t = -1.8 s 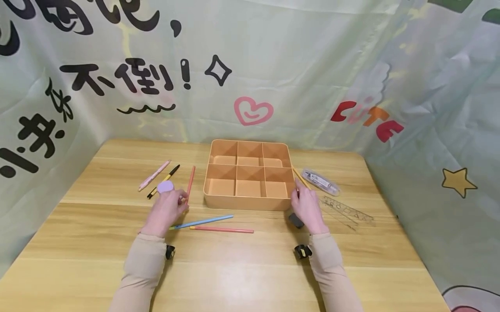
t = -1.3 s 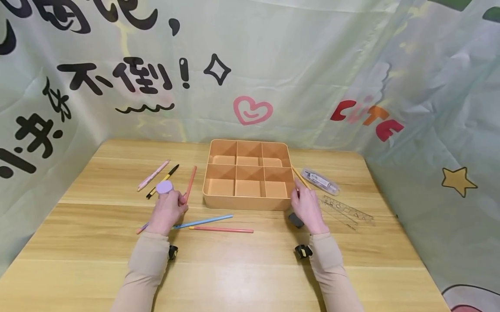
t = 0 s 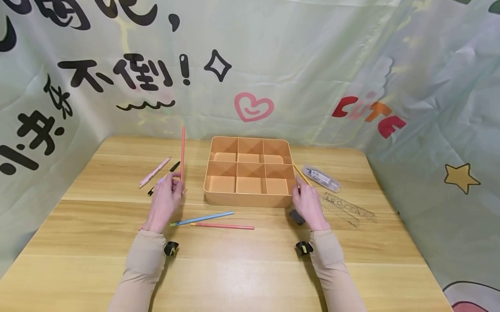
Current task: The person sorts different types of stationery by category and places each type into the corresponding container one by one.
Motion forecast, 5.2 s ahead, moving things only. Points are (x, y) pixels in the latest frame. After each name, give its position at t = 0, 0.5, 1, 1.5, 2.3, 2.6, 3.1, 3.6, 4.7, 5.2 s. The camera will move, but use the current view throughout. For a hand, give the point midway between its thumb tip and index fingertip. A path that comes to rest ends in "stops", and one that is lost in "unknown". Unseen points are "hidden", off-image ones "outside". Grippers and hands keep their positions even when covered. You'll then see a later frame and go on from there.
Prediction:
red pencil with yellow cap: (183, 155) (179, 142) (188, 155) (187, 157) (209, 143) (212, 145) stops
left hand: (184, 178) (174, 165) (171, 164) (169, 163) (199, 128) (202, 132) (203, 134) (205, 185) (203, 229) (202, 229)

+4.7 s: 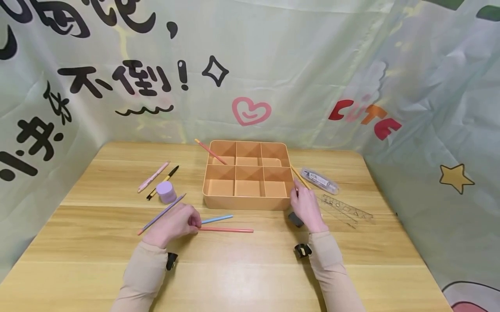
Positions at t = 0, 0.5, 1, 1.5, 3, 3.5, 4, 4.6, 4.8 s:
red pencil with yellow cap: (222, 230) (221, 230) (222, 230) (221, 230) (199, 162) (194, 167) (194, 164) (206, 156) (208, 157)
left hand: (202, 232) (200, 232) (201, 230) (199, 231) (184, 182) (179, 177) (180, 169) (196, 147) (199, 148)

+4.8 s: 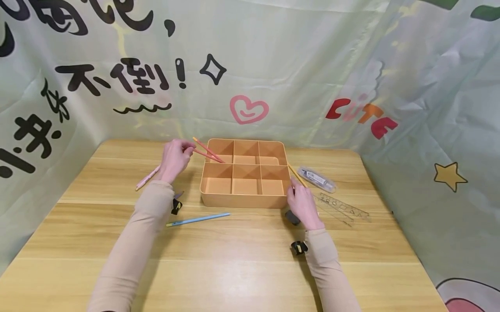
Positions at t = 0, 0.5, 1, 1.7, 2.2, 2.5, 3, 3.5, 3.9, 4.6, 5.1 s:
blue pencil: (198, 219) (198, 219) (198, 219) (198, 219) (198, 218) (199, 218) (202, 212) (205, 201) (203, 186) (195, 157) (203, 142)
left hand: (196, 147) (190, 180) (189, 221) (188, 225) (188, 225) (189, 223) (193, 216) (197, 209) (196, 198) (185, 157) (192, 130)

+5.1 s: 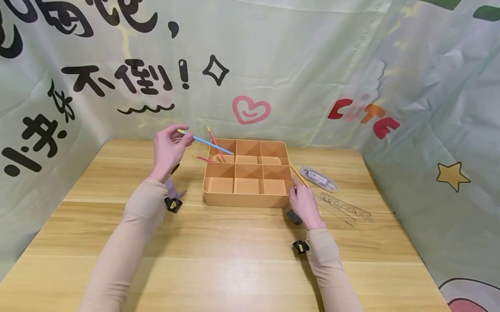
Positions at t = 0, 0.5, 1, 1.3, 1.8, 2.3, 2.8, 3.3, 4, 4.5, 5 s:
blue pencil: (205, 142) (208, 149) (208, 159) stops
purple pencil: (181, 195) (181, 195) (181, 195) (181, 195) (162, 207) (161, 209) (161, 210) (161, 209) (161, 209) (161, 205) (163, 198)
left hand: (195, 130) (201, 136) (192, 163) (171, 199) (163, 215) (160, 219) (159, 219) (159, 220) (158, 217) (160, 213) (164, 211)

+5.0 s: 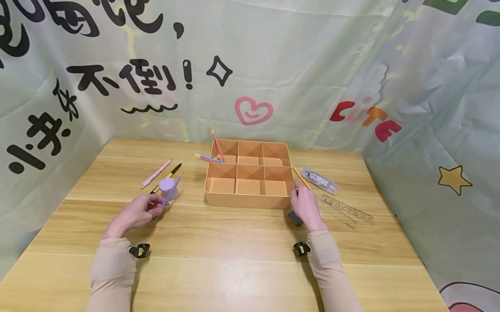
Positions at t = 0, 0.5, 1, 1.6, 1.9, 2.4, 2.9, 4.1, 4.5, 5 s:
purple pencil: (168, 197) (159, 177) (159, 165) (161, 155) (177, 146) (203, 143) (211, 152) (211, 158) stops
left hand: (166, 210) (165, 189) (162, 176) (158, 158) (172, 147) (198, 137) (210, 147) (217, 179) (219, 179) unknown

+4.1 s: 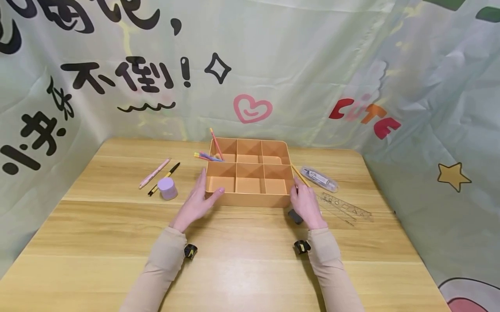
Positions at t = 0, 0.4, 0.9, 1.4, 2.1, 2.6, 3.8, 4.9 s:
yellow pencil: (301, 177) (301, 177) (301, 177) (301, 177) (302, 178) (302, 177) (299, 164) (317, 150)
right hand: (299, 181) (299, 181) (307, 176) (314, 180) (315, 184) (312, 185) (312, 186) (311, 170)

